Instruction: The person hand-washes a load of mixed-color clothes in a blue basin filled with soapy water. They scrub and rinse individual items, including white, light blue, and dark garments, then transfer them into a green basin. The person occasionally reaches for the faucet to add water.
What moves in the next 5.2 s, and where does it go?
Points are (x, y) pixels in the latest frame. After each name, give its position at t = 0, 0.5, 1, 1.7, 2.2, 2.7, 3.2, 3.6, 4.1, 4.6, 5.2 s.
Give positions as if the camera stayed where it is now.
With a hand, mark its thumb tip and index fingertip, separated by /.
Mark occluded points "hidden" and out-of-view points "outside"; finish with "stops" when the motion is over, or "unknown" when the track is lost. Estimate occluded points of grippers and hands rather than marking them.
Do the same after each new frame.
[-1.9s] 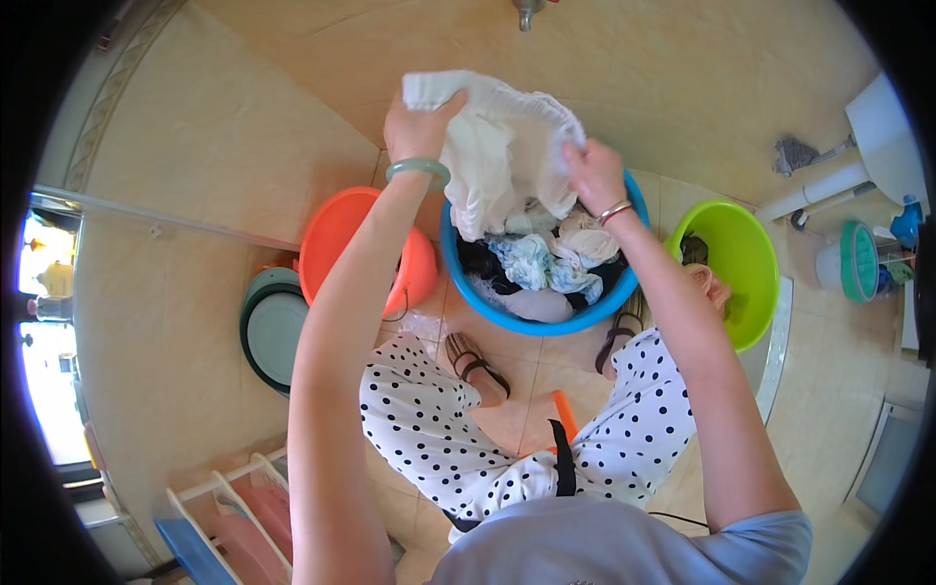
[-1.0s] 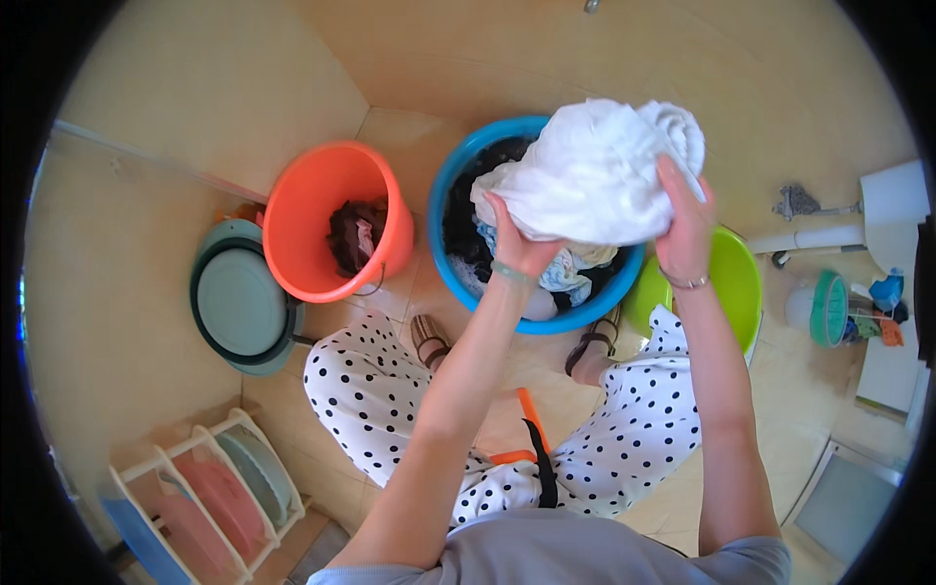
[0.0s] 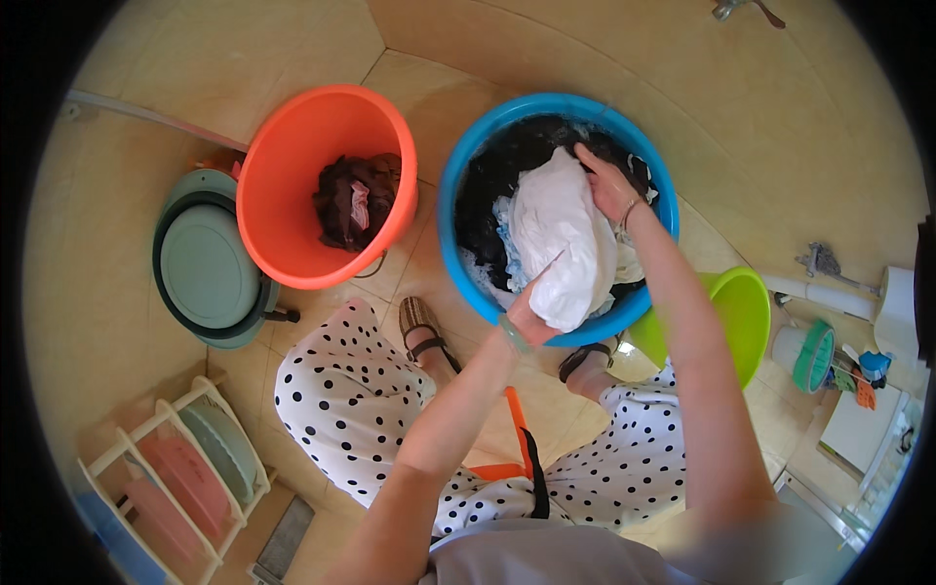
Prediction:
large white garment: (563, 241) (590, 223) (612, 255) (602, 206) (600, 236) (616, 222) (635, 238) (603, 234) (610, 247) (602, 226) (628, 279)
left hand: (549, 254)/(584, 254) (571, 242)/(614, 225) (567, 269)/(613, 265) (630, 278)/(621, 254) (622, 249)/(619, 250) (591, 184)/(615, 188) (636, 215)/(640, 214) (621, 221)/(610, 210) (671, 256)/(626, 144) (623, 167)/(606, 147) (622, 173)/(630, 193)
right hand: (580, 145)/(560, 156) (594, 262)/(549, 243) (644, 227)/(602, 209) (611, 171)/(586, 189) (604, 188)/(595, 210) (574, 251)/(587, 206) (682, 159)/(644, 139) (631, 170)/(642, 146) (625, 167)/(630, 139) (671, 171)/(663, 119) (671, 174)/(648, 146)

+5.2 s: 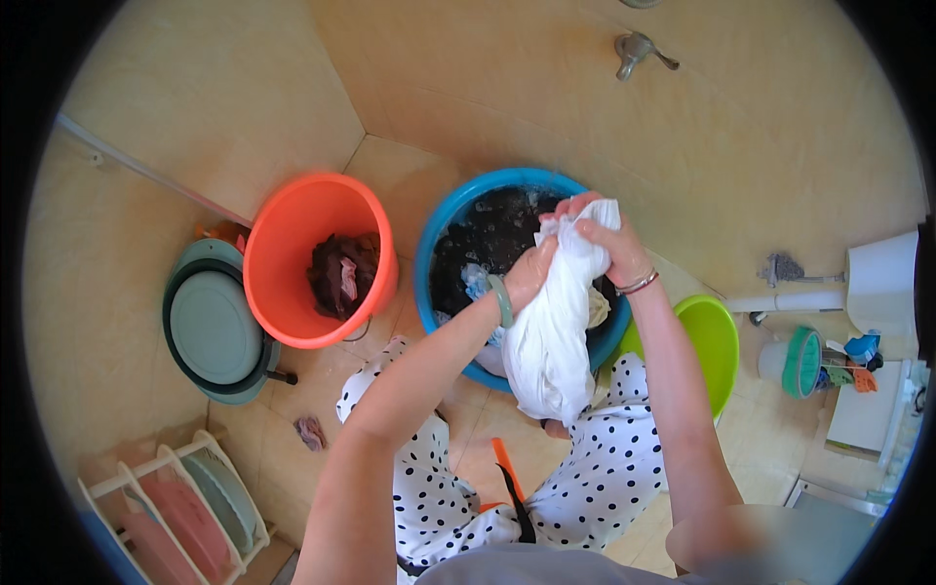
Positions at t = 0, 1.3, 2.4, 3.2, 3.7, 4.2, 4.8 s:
large white garment: (556, 314) (545, 289) (669, 336) (684, 327) stops
left hand: (556, 233)/(571, 248) (518, 227)/(530, 228) (597, 281)/(596, 275) (421, 57)/(420, 59) (421, 45)/(420, 51) (427, 51)/(426, 56) (428, 45)/(430, 53)
right hand: (584, 226)/(568, 208) (548, 198)/(537, 196) (640, 344)/(650, 345) (550, 257)/(539, 263) (567, 259)/(556, 264) (558, 262)/(546, 266) (549, 267)/(540, 270)

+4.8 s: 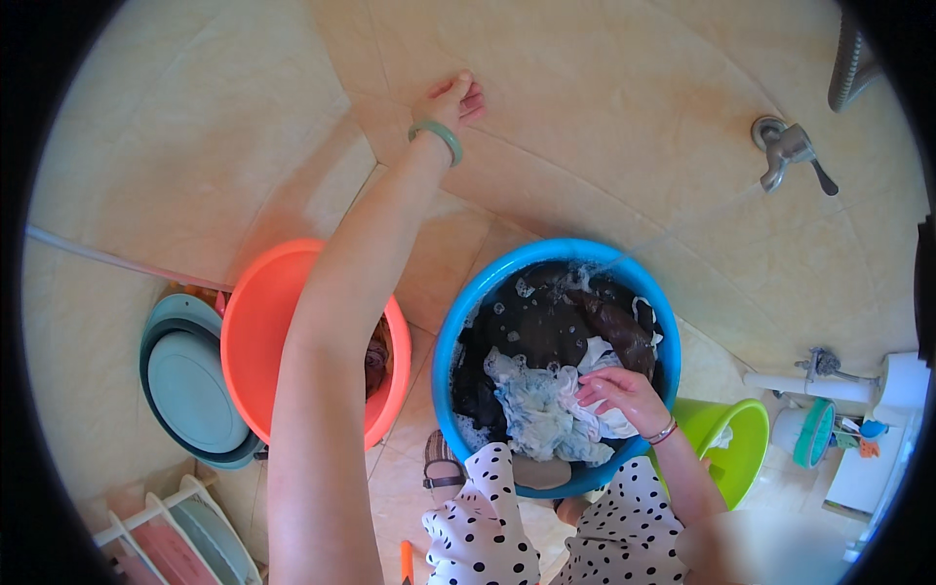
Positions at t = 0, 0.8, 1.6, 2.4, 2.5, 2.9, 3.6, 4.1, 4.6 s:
small cream garment: (617, 420) (617, 420) (617, 420) (602, 413) (626, 413) (628, 339) (561, 309) (560, 342) (541, 325)
pale pink strappy garment: (572, 395) (572, 395) (572, 395) (587, 402) (602, 423) (570, 374) hidden hidden (558, 378)
left hand: (467, 66)/(468, 76) (465, 123)/(468, 129) (450, 215)/(461, 224) (499, 237)/(482, 228) (554, 313)/(555, 293) (546, 408)/(539, 395) (551, 356)/(543, 343) (540, 339)/(553, 328) (529, 357)/(528, 348)
right hand: (597, 384)/(583, 382) (568, 343)/(555, 342) (588, 304)/(589, 277) (600, 407)/(607, 404) (638, 396)/(640, 401) (657, 331)/(652, 324) (559, 353)/(559, 328) (518, 406)/(516, 383) (559, 333)/(561, 332)

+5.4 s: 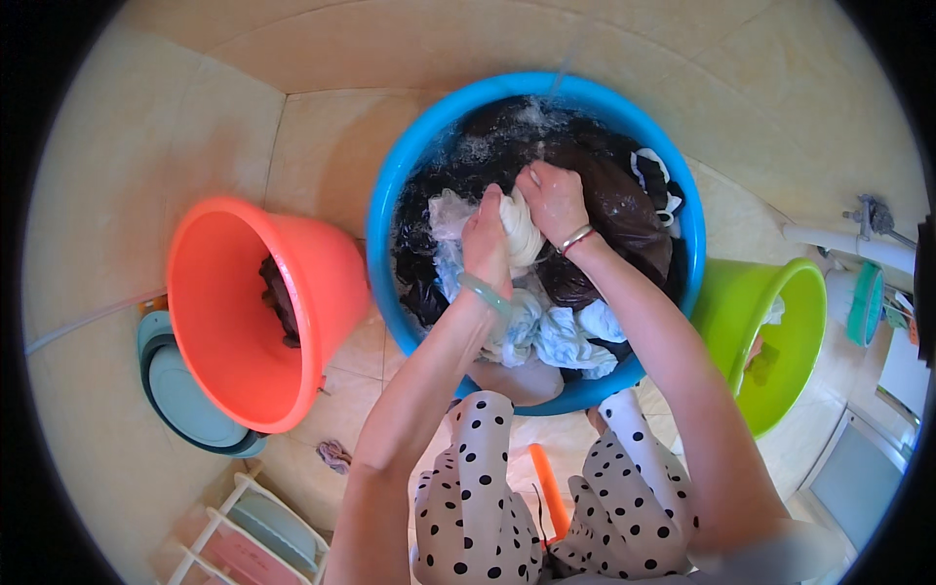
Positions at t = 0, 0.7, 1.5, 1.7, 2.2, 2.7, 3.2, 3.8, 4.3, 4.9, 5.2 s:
small cream garment: (515, 228) (501, 234) (488, 200) (502, 189) (493, 188) (493, 188) (495, 187) (494, 185) (497, 184) (478, 192) (480, 193)
left hand: (488, 190)/(506, 189) (478, 184)/(506, 192) (463, 224)/(441, 201) (496, 228)/(465, 205) (516, 225)/(502, 194) (505, 238)/(498, 210) (507, 237)/(502, 212) (495, 234)/(493, 217) (487, 234)/(486, 217) (462, 209)/(453, 191) (462, 192)/(470, 179)
right hand: (519, 171)/(528, 184) (468, 295)/(469, 287) (539, 186)/(544, 185) outside unknown

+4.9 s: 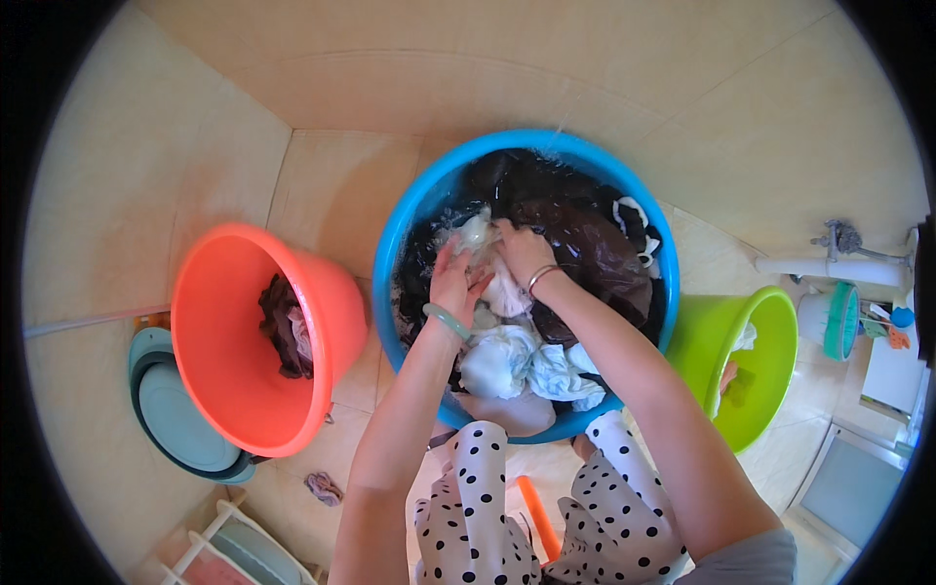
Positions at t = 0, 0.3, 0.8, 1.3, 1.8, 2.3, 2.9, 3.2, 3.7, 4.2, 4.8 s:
small cream garment: (475, 238) (480, 240) (497, 276) (475, 250) (528, 274) (526, 308) (530, 282) (600, 272) (761, 342) (733, 354) (733, 354)
pale pink strappy garment: (506, 292) (506, 292) (506, 292) (506, 292) (506, 292) (506, 292) (506, 292) (506, 292) (506, 292) (505, 258) (480, 243)
left hand: (461, 254)/(452, 237) (463, 238)/(469, 227) (471, 245)/(488, 239) (447, 264)/(443, 252) (488, 257)/(518, 243) (477, 248)/(501, 244) (491, 246)/(520, 258) (529, 281)/(506, 249) (741, 352)/(757, 308) (501, 286)/(502, 250) (464, 252)/(457, 219)
right hand: (490, 249)/(491, 232) (487, 253)/(490, 243) (486, 235)/(493, 240) (500, 247)/(503, 240) (534, 247)/(524, 225) (492, 299)/(497, 286) (541, 251)/(530, 274) (650, 239)/(616, 229) (810, 351)/(791, 314) (659, 303)/(659, 278) (505, 264)/(509, 249)

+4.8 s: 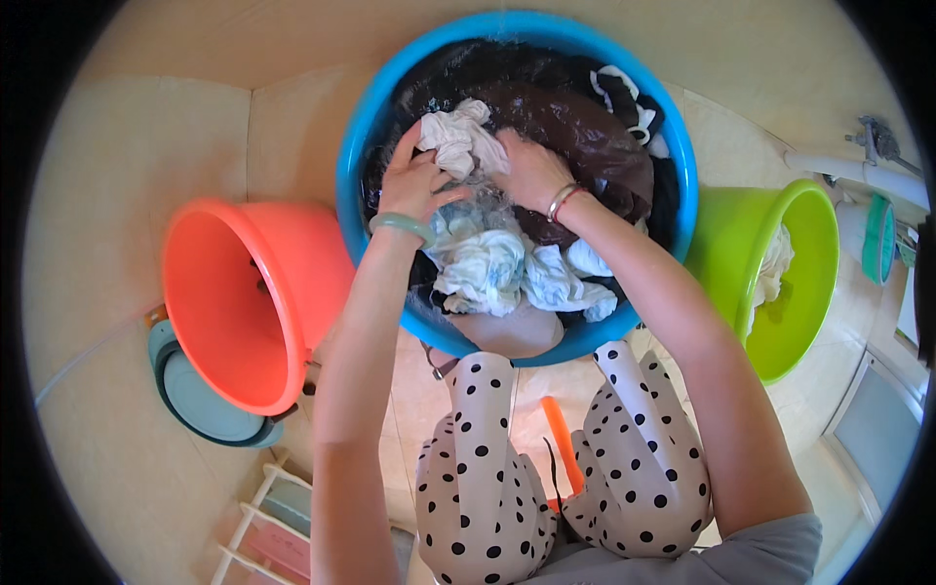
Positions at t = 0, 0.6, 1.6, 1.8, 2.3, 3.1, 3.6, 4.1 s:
pale pink strappy garment: (461, 140) (468, 157) (475, 173) (478, 151) (502, 172) (557, 189) (542, 181) (721, 187)
left hand: (442, 153)/(432, 120) (433, 125)/(466, 136) (455, 170)/(458, 145) (453, 164)/(448, 140) (490, 142)/(531, 138) (565, 193)/(578, 206) (559, 220)/(554, 203) (656, 132)/(700, 154)
right hand: (500, 162)/(504, 144) (422, 228)/(428, 216) (499, 210)/(498, 152) (483, 173)/(480, 158) (510, 156)/(507, 142) (522, 131)/(484, 113) (510, 114)/(513, 154) (684, 198)/(697, 139)

